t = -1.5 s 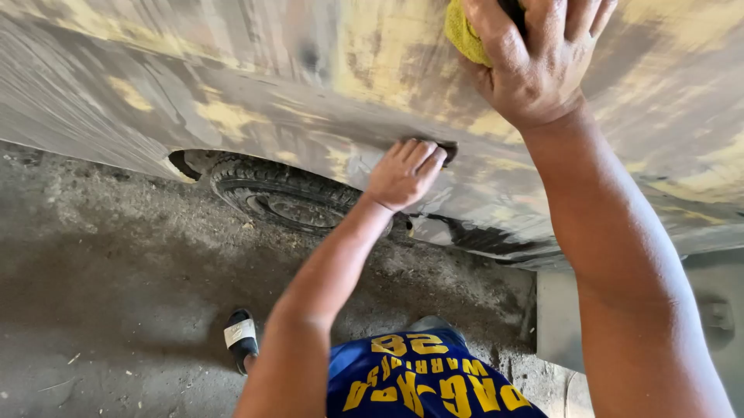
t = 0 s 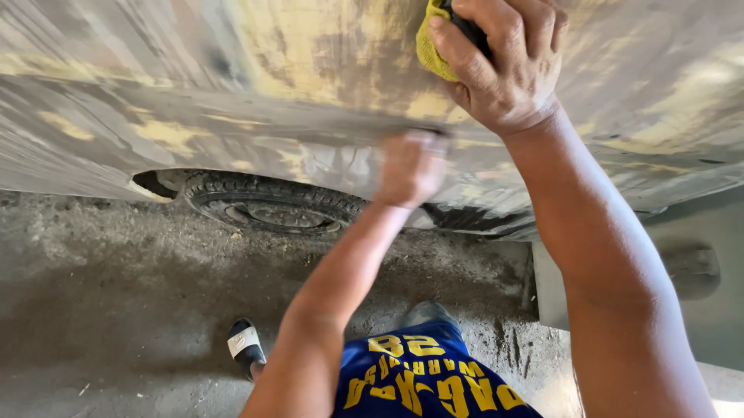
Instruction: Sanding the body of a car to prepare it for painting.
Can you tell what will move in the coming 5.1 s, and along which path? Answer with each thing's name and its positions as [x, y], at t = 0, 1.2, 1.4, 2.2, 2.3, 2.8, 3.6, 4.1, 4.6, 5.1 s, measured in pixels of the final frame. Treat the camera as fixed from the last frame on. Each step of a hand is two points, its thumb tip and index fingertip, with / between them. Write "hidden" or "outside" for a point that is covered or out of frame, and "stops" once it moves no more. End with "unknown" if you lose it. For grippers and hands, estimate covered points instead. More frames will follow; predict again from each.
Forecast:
yellow cloth: [439, 44] hidden hidden [515, 164] [515, 164] [510, 164] [481, 226] [514, 233] [537, 210] hidden
folded gray sandpaper: [430, 137] [173, 115] [174, 109] [239, 107] [256, 107] [326, 117] [458, 179] [534, 193] [598, 225] [599, 245]
left hand: [444, 145]/[446, 137] [181, 116]/[178, 112] [183, 108]/[174, 103] [260, 106]/[253, 101] [273, 107]/[258, 97] [337, 120]/[331, 112] [458, 183]/[463, 179] [513, 211]/[506, 189] [539, 215]/[542, 193] [598, 179]/[598, 181]
right hand: [447, 63]/[437, 32] [225, 84]/[194, 74] [240, 106]/[240, 106] [514, 162]/[512, 160] [513, 163]/[512, 159] [508, 165]/[508, 155] [486, 210]/[490, 192] [529, 206]/[521, 200] [600, 226]/[597, 230] [604, 240]/[611, 246]

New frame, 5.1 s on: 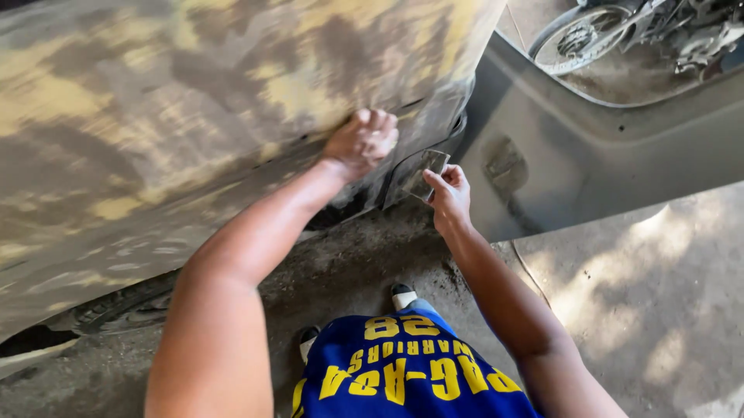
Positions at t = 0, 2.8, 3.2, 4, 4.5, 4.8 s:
yellow cloth: hidden hidden hidden [455, 54] [453, 57] [448, 68]
folded gray sandpaper: [428, 175] [433, 102] [433, 105] [435, 118] [429, 124] [432, 131]
right hand: [428, 169]/[438, 171] [420, 105]/[421, 110] [413, 121]/[414, 121] [446, 113]/[447, 115] [422, 132]/[426, 130] [426, 133]/[429, 132]

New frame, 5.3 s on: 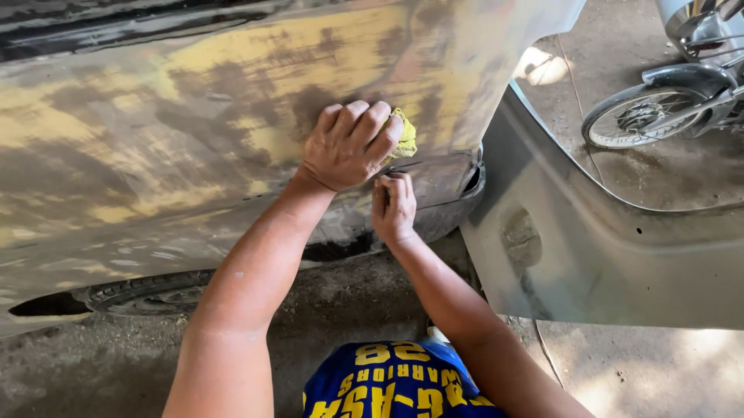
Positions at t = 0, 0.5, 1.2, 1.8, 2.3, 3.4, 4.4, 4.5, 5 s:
folded gray sandpaper: [392, 176] [385, 177] [463, 155] [407, 165] [405, 164] [410, 164] [464, 151] [427, 160] [385, 170]
left hand: [401, 134]/[394, 114] [401, 135]/[393, 114] [382, 121]/[384, 104] [382, 124]/[379, 106] [373, 122]/[379, 104] [377, 125]/[375, 105] [383, 129]/[379, 105] stops
right hand: [387, 179]/[387, 181] [392, 180]/[392, 181] [452, 159]/[453, 160] [402, 169]/[401, 170] [405, 169]/[403, 168] [399, 170]/[399, 171] [453, 154]/[454, 155] [421, 163]/[421, 163] [387, 176]/[385, 176]

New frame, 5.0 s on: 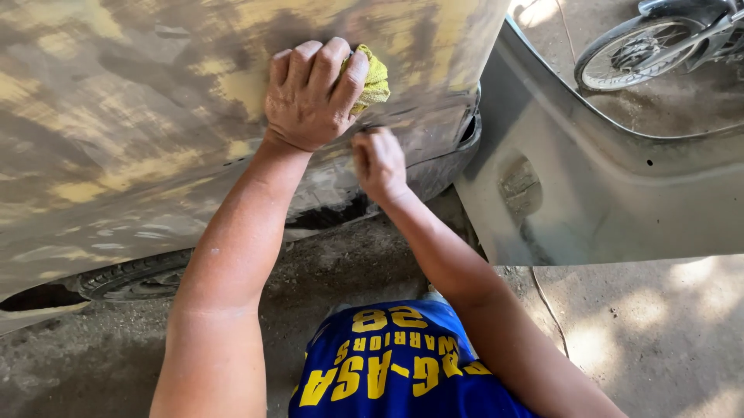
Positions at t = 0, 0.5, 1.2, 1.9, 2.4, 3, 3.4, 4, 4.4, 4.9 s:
folded gray sandpaper: [371, 130] [387, 126] [441, 109] [451, 109] [411, 121] [418, 114] [402, 117] [469, 114] [468, 122] [454, 145]
right hand: [373, 137]/[372, 137] [388, 130]/[387, 133] [421, 118]/[419, 120] [436, 113]/[436, 112] [398, 130]/[394, 132] [408, 121]/[406, 125] [394, 125]/[393, 125] [451, 111]/[450, 112] [444, 121]/[444, 122] [452, 136]/[455, 136]

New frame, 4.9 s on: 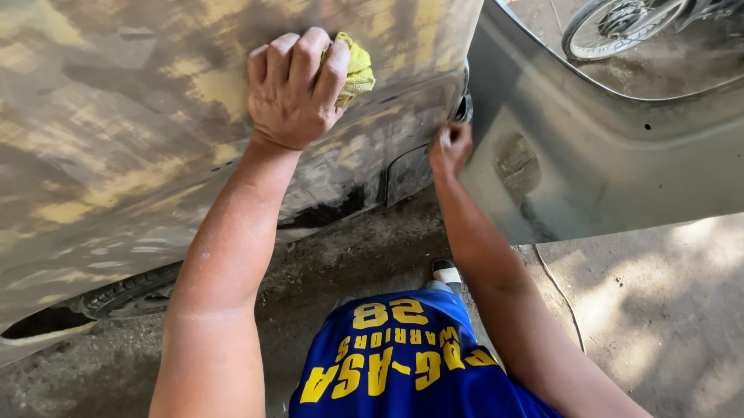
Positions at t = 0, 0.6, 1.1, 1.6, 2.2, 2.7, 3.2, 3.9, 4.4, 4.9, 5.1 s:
yellow cloth: [355, 69] [353, 71] [356, 78] [353, 82] [352, 77] hidden hidden [395, 47] [325, 54] [341, 50] [340, 49]
folded gray sandpaper: [450, 128] [454, 120] [458, 122] [451, 117] [441, 102] [440, 150] [439, 151] [426, 156] [435, 100] [421, 89] [461, 77]
left hand: [335, 63]/[338, 38] [336, 65]/[339, 40] [339, 73]/[336, 49] [334, 74]/[335, 51] [338, 75]/[335, 50] [443, 102]/[445, 91] [442, 100]/[434, 101] [369, 38]/[373, 40] [305, 48]/[305, 35] [319, 42]/[322, 27] [318, 43]/[320, 28]
right hand: [447, 119]/[450, 119] [448, 112]/[451, 114] [448, 120]/[450, 122] [451, 109]/[453, 112] [448, 96]/[450, 100] [443, 144]/[444, 146] [441, 148]/[443, 150] [426, 151]/[427, 152] [436, 95]/[438, 98] [417, 95]/[417, 95] [453, 78]/[453, 78]

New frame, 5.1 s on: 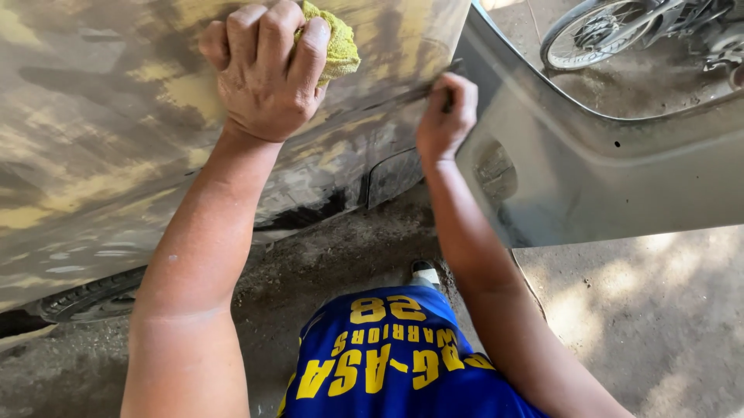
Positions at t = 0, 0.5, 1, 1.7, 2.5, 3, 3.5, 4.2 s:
yellow cloth: [335, 44] [334, 49] [337, 45] [337, 47] [338, 48] [379, 150] [376, 174] [322, 124]
folded gray sandpaper: [449, 79] [376, 107] [379, 105] [429, 89] [384, 105] [421, 124] [367, 132] [225, 147]
left hand: [311, 37]/[315, 21] [309, 42]/[313, 25] [317, 39]/[314, 24] [311, 38]/[310, 18] [315, 43]/[317, 26] [389, 149]/[376, 126] [372, 145]/[378, 144] [233, 154]/[223, 143]
right hand: [441, 79]/[441, 80] [382, 110]/[376, 114] [378, 107]/[376, 111] [413, 94]/[410, 98] [380, 114]/[379, 114] [438, 125]/[444, 123] [397, 141]/[399, 121] [343, 120]/[346, 109]

